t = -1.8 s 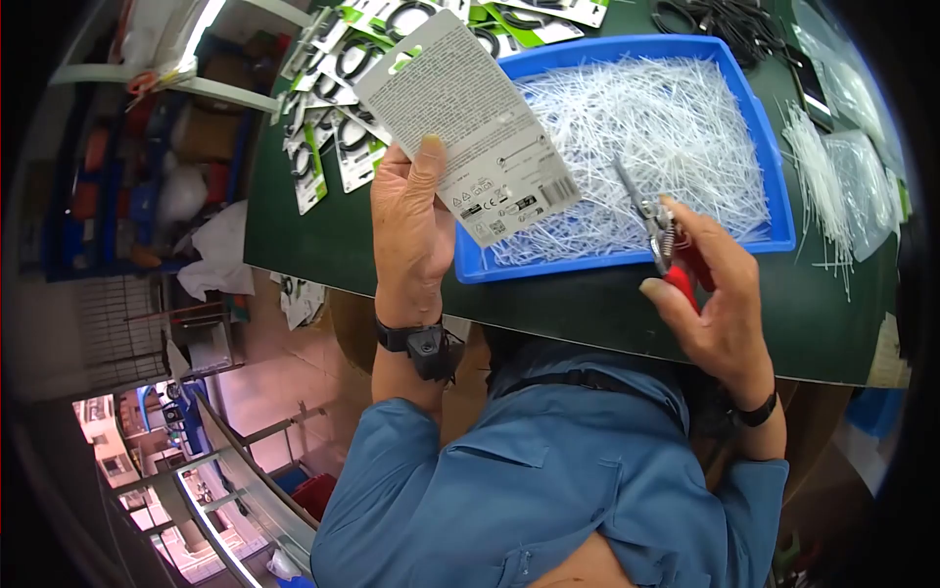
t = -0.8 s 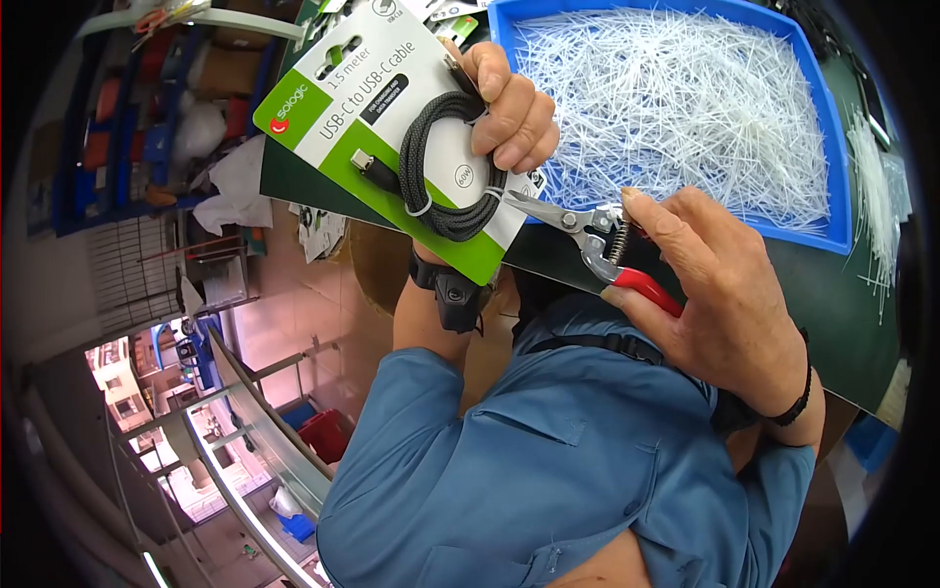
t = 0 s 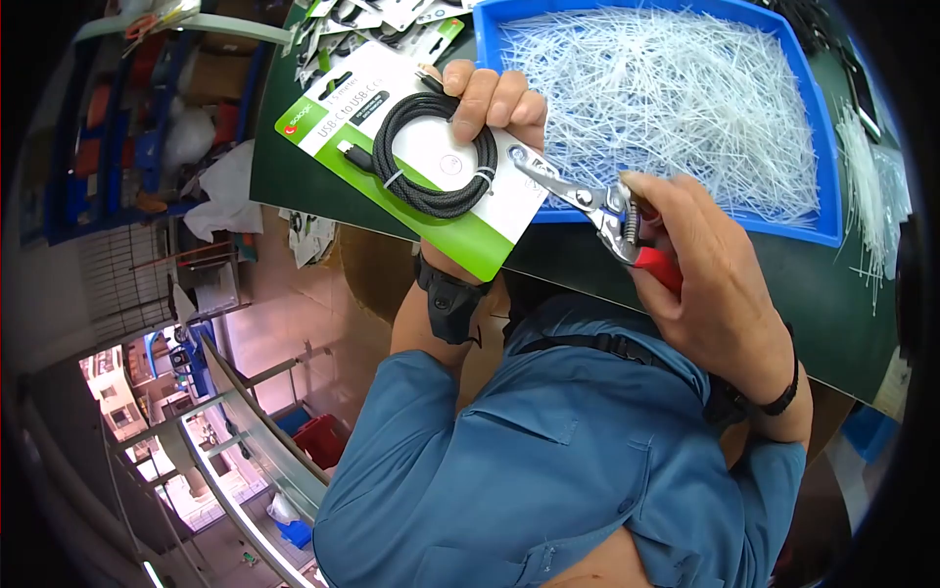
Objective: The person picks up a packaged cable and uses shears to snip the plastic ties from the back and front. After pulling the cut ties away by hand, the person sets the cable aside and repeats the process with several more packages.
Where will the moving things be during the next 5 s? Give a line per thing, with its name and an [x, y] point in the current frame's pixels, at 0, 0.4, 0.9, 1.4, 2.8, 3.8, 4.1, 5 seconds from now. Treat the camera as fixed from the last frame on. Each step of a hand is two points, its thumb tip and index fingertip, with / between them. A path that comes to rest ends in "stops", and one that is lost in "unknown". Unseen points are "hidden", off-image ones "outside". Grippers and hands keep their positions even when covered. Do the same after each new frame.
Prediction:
red-handled shears: [611, 215] [616, 208] [632, 211] [643, 232] [735, 124] [761, 109] [737, 108] [726, 129]
green and white cable package: [419, 154] [501, 168] [514, 168] [534, 159] [325, 301] hidden hidden hidden
green and white cable package: hidden hidden hidden hidden outside outside outside [381, 17]
left hand: [423, 74]/[447, 89] [524, 97]/[549, 118] [519, 113]/[548, 120] [530, 128]/[567, 112] [295, 290]/[314, 286] [365, 8]/outside [367, 27]/outside [352, 4]/outside
right hand: [633, 264]/[627, 187] [583, 221]/[608, 164] [586, 210]/[616, 167] [593, 192]/[619, 174] [713, 127]/[718, 96] [739, 137]/[733, 81] [727, 142]/[715, 84] [719, 184]/[720, 94]

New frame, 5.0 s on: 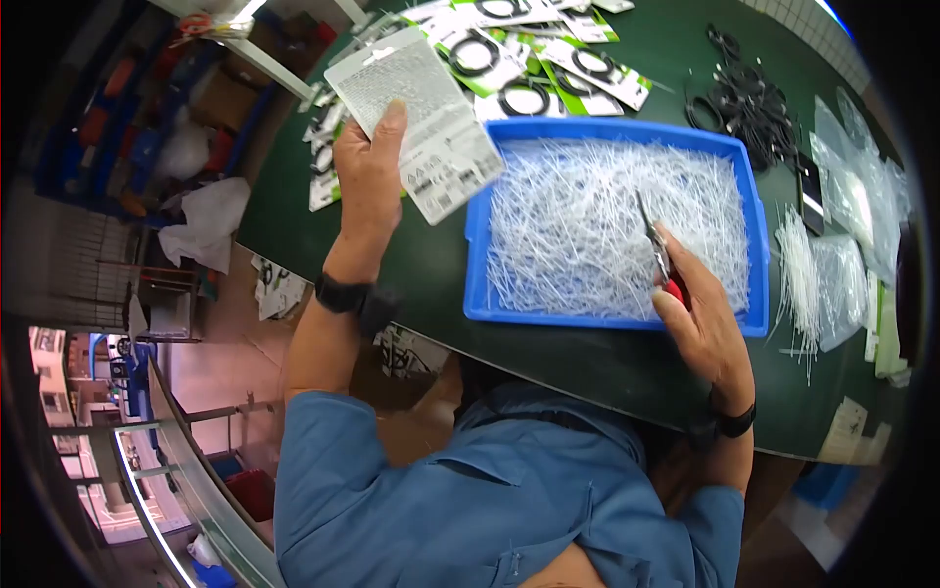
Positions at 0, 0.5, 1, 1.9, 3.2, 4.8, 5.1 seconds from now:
red-handled shears: [661, 257] [638, 311] [626, 302] [631, 320] [625, 343] [601, 325] [599, 322]
green and white cable package: [416, 125] [546, 255] [546, 257] [571, 275] [558, 254] [555, 239] [565, 241]
left hand: [402, 114]/[403, 96] [533, 242]/[545, 224] [537, 247]/[549, 228] [569, 258]/[580, 245] [546, 236]/[549, 209] [534, 232]/[550, 208] [551, 243]/[559, 208]
right hand: [649, 299]/[661, 230] [638, 354]/[659, 285] [630, 342]/[646, 276] [628, 357]/[650, 299] [624, 380]/[642, 318] [602, 363]/[621, 296] [603, 364]/[624, 296]

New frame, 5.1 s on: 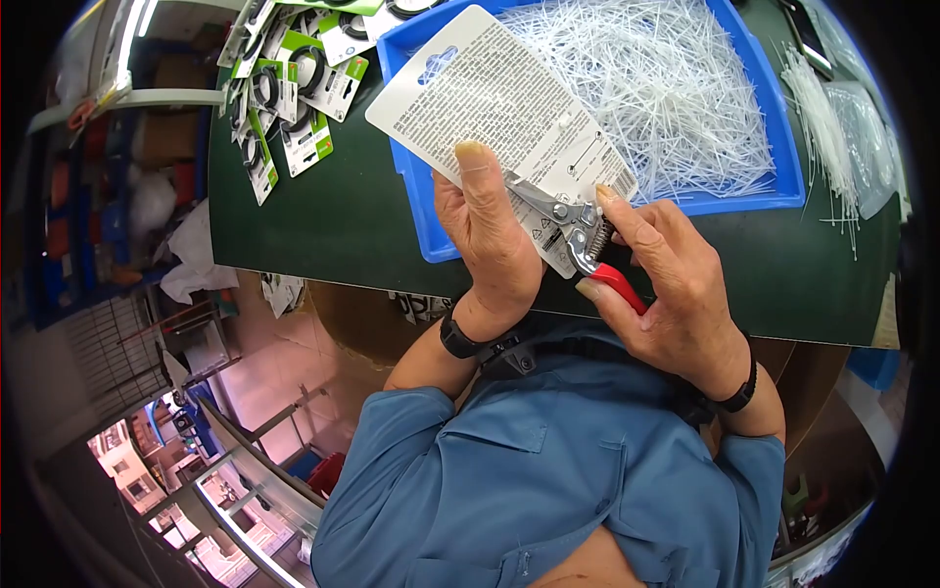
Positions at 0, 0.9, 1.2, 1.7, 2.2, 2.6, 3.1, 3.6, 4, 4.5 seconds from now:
red-handled shears: [579, 231] [645, 166] [553, 236] [511, 270] [536, 274] [590, 249] [566, 223] [634, 185] [642, 104] [642, 107]
green and white cable package: [502, 135] [441, 92] [317, 205] [322, 222] [342, 227] [365, 219] [431, 217] [366, 239] [306, 339] hidden
left hand: [462, 148]/[472, 97] [401, 122]/[413, 89] [322, 139]/[347, 157] [319, 137]/[365, 194] [371, 132]/[409, 215] [371, 132]/[391, 183] [463, 157]/[476, 175] [361, 154]/[374, 204] [274, 308]/[303, 322] [239, 228]/[237, 225]
right hand: [603, 282]/[602, 188] [650, 226]/[657, 117] [598, 286]/[569, 192] [560, 314]/[527, 231] [595, 298]/[537, 233] [595, 280]/[574, 211] [523, 264]/[539, 210] [554, 236]/[571, 206] [626, 126]/[635, 87] [617, 134]/[623, 83]

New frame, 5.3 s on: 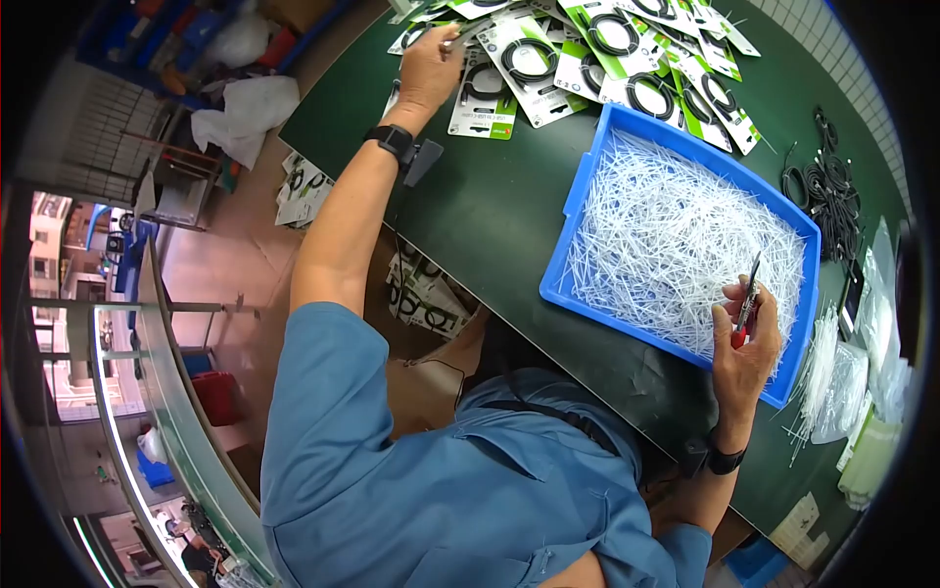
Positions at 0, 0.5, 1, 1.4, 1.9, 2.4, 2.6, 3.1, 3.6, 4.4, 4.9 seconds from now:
red-handled shears: [746, 306] [748, 312] [708, 342] [710, 342] [706, 338] [696, 359] [676, 382] [678, 374] [683, 368] [680, 346] [736, 347]
green and white cable package: [444, 41] outside [667, 269] [684, 275] [693, 276] [680, 285] [672, 273] [674, 274] [681, 270] [706, 276] [691, 241]
left hand: [471, 49]/[458, 29] outside [663, 236]/[670, 220] [677, 249]/[680, 224] [678, 263]/[682, 216] [678, 255]/[678, 224] [664, 240]/[669, 213] [661, 238]/[660, 216] [670, 236]/[672, 212] [696, 262]/[690, 214] [667, 201]/[671, 192]
right hand: [717, 309]/[742, 279] [720, 322]/[755, 268] [691, 382]/[733, 327] [693, 379]/[735, 328] [687, 376]/[737, 324] [676, 395]/[719, 349] [661, 414]/[705, 364] [665, 406]/[707, 357] [666, 400]/[707, 355] [665, 381]/[710, 332] [713, 381]/[755, 333]

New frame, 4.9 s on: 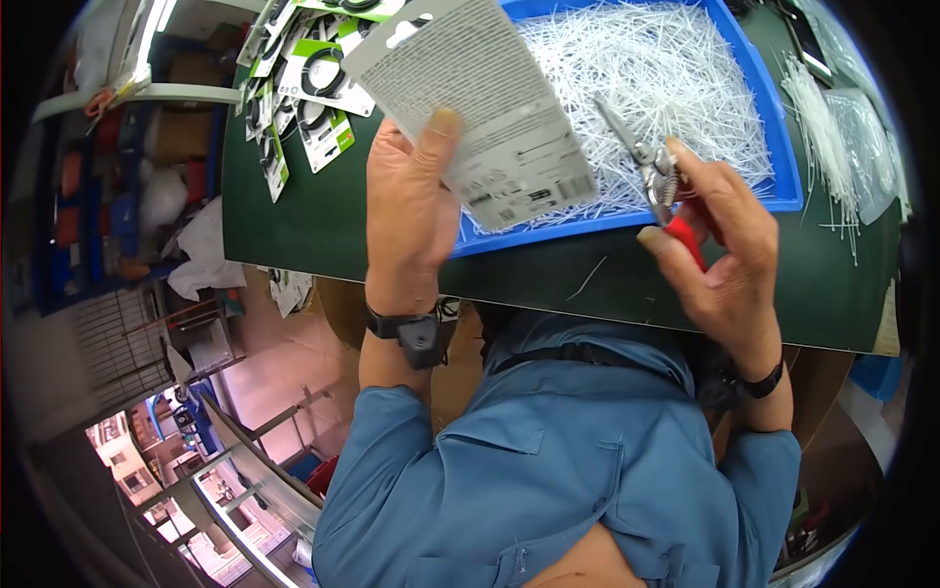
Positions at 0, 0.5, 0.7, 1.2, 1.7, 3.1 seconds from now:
red-handled shears: [656, 179] [532, 267] [525, 265] [545, 265] [598, 215] [603, 309]
green and white cable package: [477, 115] [353, 213] [351, 215] [383, 217] [396, 209] [372, 196]
white plastic tie: hidden [426, 239] [429, 245] [455, 252] [469, 232] [528, 273]
left hand: [420, 104]/[446, 83] [354, 127]/[379, 178] [349, 126]/[384, 188] [373, 127]/[426, 201] [390, 118]/[421, 172] [351, 124]/[360, 161]
right hand: [659, 237]/[665, 146] [575, 311]/[538, 224] [568, 306]/[528, 224] [598, 294]/[548, 224] [584, 250]/[578, 188] [547, 284]/[557, 259]

